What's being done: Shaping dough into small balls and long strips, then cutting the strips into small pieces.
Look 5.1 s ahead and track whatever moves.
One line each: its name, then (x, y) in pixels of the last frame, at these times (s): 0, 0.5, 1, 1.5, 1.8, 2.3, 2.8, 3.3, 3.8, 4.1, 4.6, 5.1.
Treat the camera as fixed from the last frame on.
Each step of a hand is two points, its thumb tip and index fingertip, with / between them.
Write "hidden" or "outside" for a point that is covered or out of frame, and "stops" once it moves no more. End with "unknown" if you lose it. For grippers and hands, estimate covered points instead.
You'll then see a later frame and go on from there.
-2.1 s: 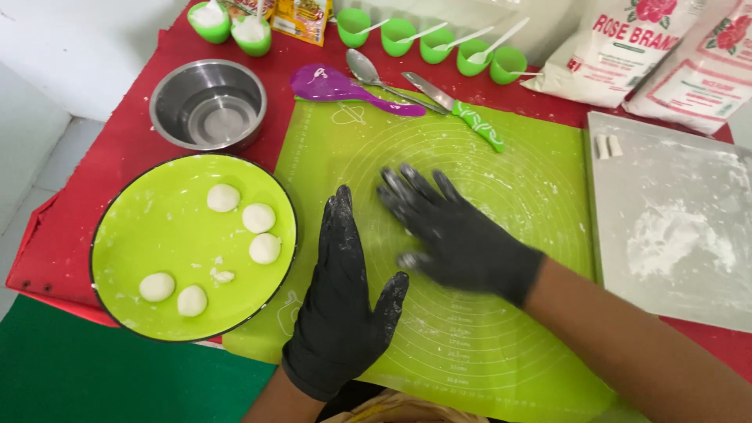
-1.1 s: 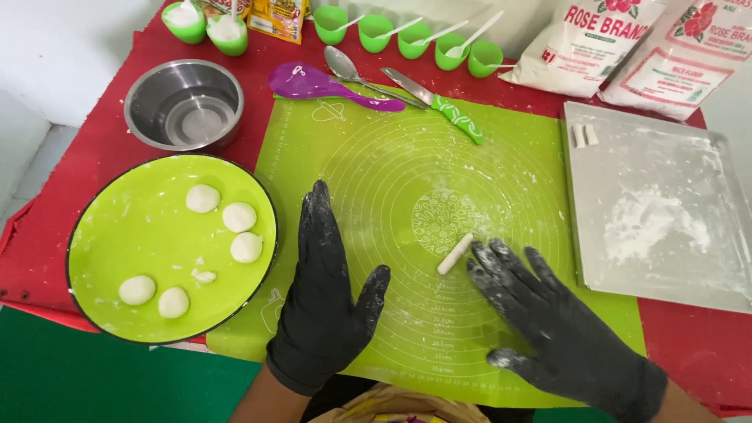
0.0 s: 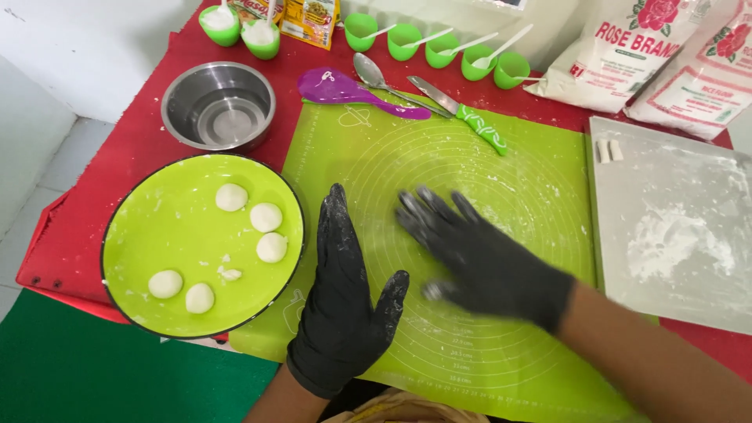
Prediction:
white dough strip: hidden (466, 256) (459, 251) (452, 245) (448, 242) (448, 242) (449, 241) (450, 241) (402, 206) (377, 188) (431, 226) (444, 242)
left hand: (402, 275)/(343, 211) (411, 276)/(368, 211) (398, 274)/(336, 215) (403, 276)/(341, 213) (403, 274)/(348, 210) (403, 278)/(342, 213) (400, 276)/(334, 217) (430, 290)/(378, 211) (434, 290)/(357, 209) (433, 290)/(350, 210) (444, 309)/(363, 205) (445, 313)/(368, 207)
right hand: (420, 293)/(398, 213) (471, 349)/(456, 269) (325, 161)/(300, 129) (411, 296)/(392, 216) (499, 359)/(489, 274) (361, 231)/(343, 167) (347, 197)/(322, 144) (503, 356)/(489, 272) (373, 232)/(352, 172) (333, 151)/(306, 112) (448, 341)/(415, 257) (467, 282)/(452, 209)

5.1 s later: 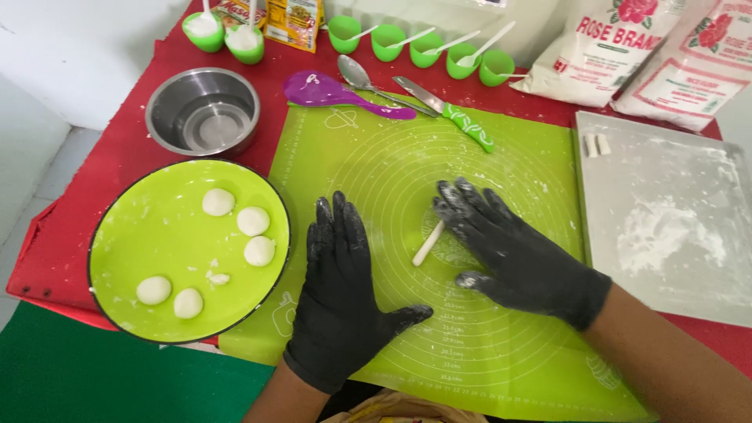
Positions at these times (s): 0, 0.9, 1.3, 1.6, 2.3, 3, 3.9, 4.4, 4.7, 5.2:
white dough strip: (430, 241) (437, 243) (441, 244) (438, 256) (374, 198) (434, 234) (425, 239) (430, 242) (434, 244) (439, 246)
left hand: (434, 312)/(352, 208) (433, 318)/(324, 218) (432, 303)/(340, 206) (416, 309)/(332, 210) (416, 313)/(318, 215) (409, 278)/(350, 208) (391, 275)/(338, 210) (365, 288)/(305, 224) (370, 286)/(305, 221) (373, 283)/(315, 217)
right hand: (454, 280)/(437, 208) (323, 204)/(298, 155) (469, 353)/(430, 274) (443, 326)/(428, 245) (301, 149)/(274, 115) (504, 312)/(486, 236) (441, 284)/(426, 207) (312, 218)/(278, 167) (310, 202)/(285, 151) (456, 347)/(418, 268)

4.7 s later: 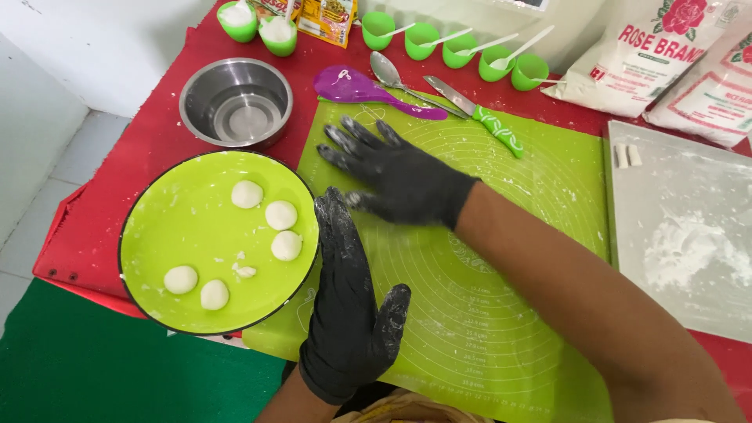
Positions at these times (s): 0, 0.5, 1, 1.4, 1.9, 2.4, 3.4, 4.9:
white dough strip: (466, 249) (471, 252) (479, 276) (441, 243) (398, 205) (459, 247) (419, 258) (468, 227)
right hand: (341, 200)/(317, 146) (485, 355)/(448, 272) (486, 340)/(469, 265) (368, 233)/(340, 174) (339, 167)/(325, 116) (476, 360)/(435, 273) (361, 219)/(338, 162) (399, 286)/(378, 215)

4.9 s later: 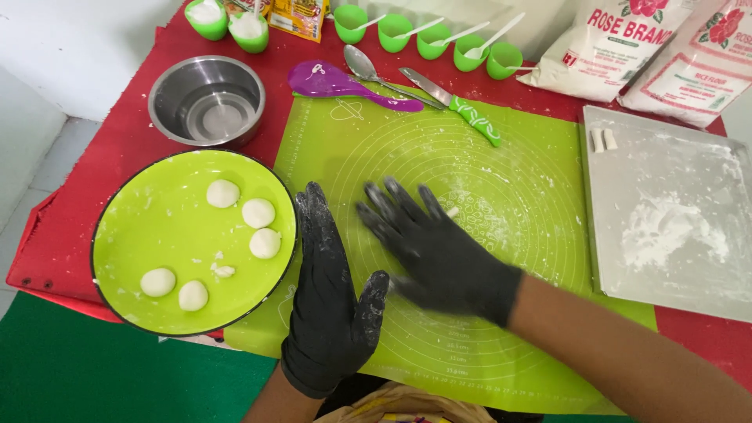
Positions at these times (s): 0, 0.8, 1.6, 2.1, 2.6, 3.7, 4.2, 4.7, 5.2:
white dough strip: (448, 217) (418, 204) (447, 218) (421, 188) (483, 256) (449, 248) (459, 239) stops
green-handled knife: (452, 102) (452, 102) (452, 102) (452, 102) (452, 102) (452, 102) (452, 102) (501, 108) (519, 231)
left hand: (379, 276)/(323, 210) (382, 280)/(325, 211) (344, 312)/(313, 220) (300, 285)/(270, 213) (327, 307)/(302, 239) (331, 312)/(302, 241) (425, 291)/(400, 223) stops
right hand: (382, 279)/(357, 209) (384, 317)/(362, 230) (360, 275)/(347, 205) (323, 230)/(301, 173) (472, 371)/(458, 279) (422, 204)/(385, 145) (490, 150)/(494, 111) (517, 124)/(511, 129) (535, 249)/(525, 217)

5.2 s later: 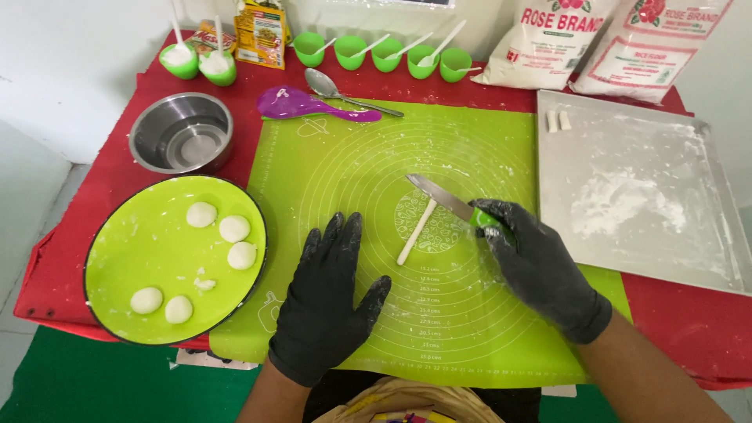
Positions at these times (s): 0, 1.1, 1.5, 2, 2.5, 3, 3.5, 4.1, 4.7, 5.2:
green-handled knife: (472, 215) (478, 214) (478, 215) (481, 215) (483, 210) (495, 199) (471, 192) (470, 202) stops
small dough offcut: hidden hidden hidden hidden (439, 195) (441, 192) (441, 192) (441, 193) (305, 218) (229, 300)
left hand: (385, 280)/(358, 222) (385, 279)/(360, 221) (386, 280)/(361, 220) (385, 280)/(361, 222) (385, 279)/(362, 221) (384, 277)/(360, 221) (385, 278)/(357, 221) (383, 280)/(355, 221) (378, 281)/(345, 239) (367, 280)/(337, 234)
right hand: (490, 231)/(479, 203) (501, 235)/(484, 202) (501, 235)/(483, 203) (500, 232)/(484, 199) (511, 225)/(492, 199) (514, 213)/(501, 180) (471, 227)/(454, 196) (445, 195)/(435, 185) (287, 226)/(280, 208) (213, 249)/(179, 242)

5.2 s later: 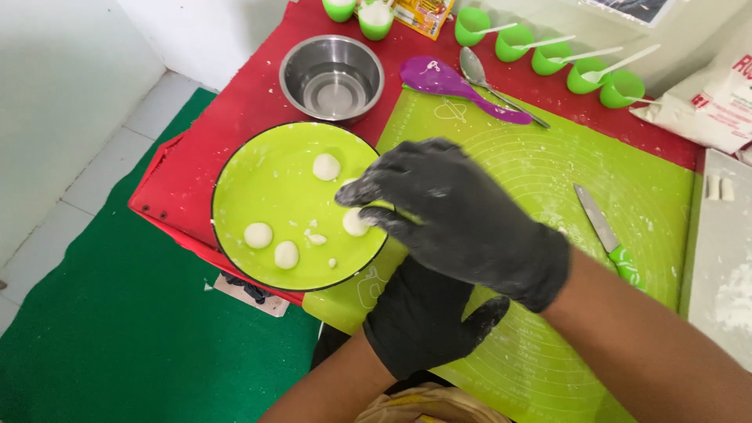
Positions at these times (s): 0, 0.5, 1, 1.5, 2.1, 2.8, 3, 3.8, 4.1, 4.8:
green-handled knife: (616, 250) (616, 245) (643, 264) (582, 321) (585, 337) (584, 336) (584, 336) (575, 339) (645, 306) (642, 276)
left hand: (504, 298)/(485, 239) (495, 295)/(500, 236) (485, 296)/(507, 243) (488, 294)/(504, 241) (487, 294)/(502, 240) (487, 296)/(501, 242) (485, 295)/(500, 241) (501, 302)/(499, 234) (502, 304)/(498, 238) (511, 319)/(495, 233)
right hand: (364, 214)/(342, 197) (623, 252)/(631, 220) (647, 285)/(646, 256) (596, 343)/(584, 308) (593, 352)/(587, 325) (588, 352)/(579, 321) (591, 349)/(580, 323) (581, 354)/(577, 326) (650, 324)/(655, 296) (530, 294)/(509, 268)

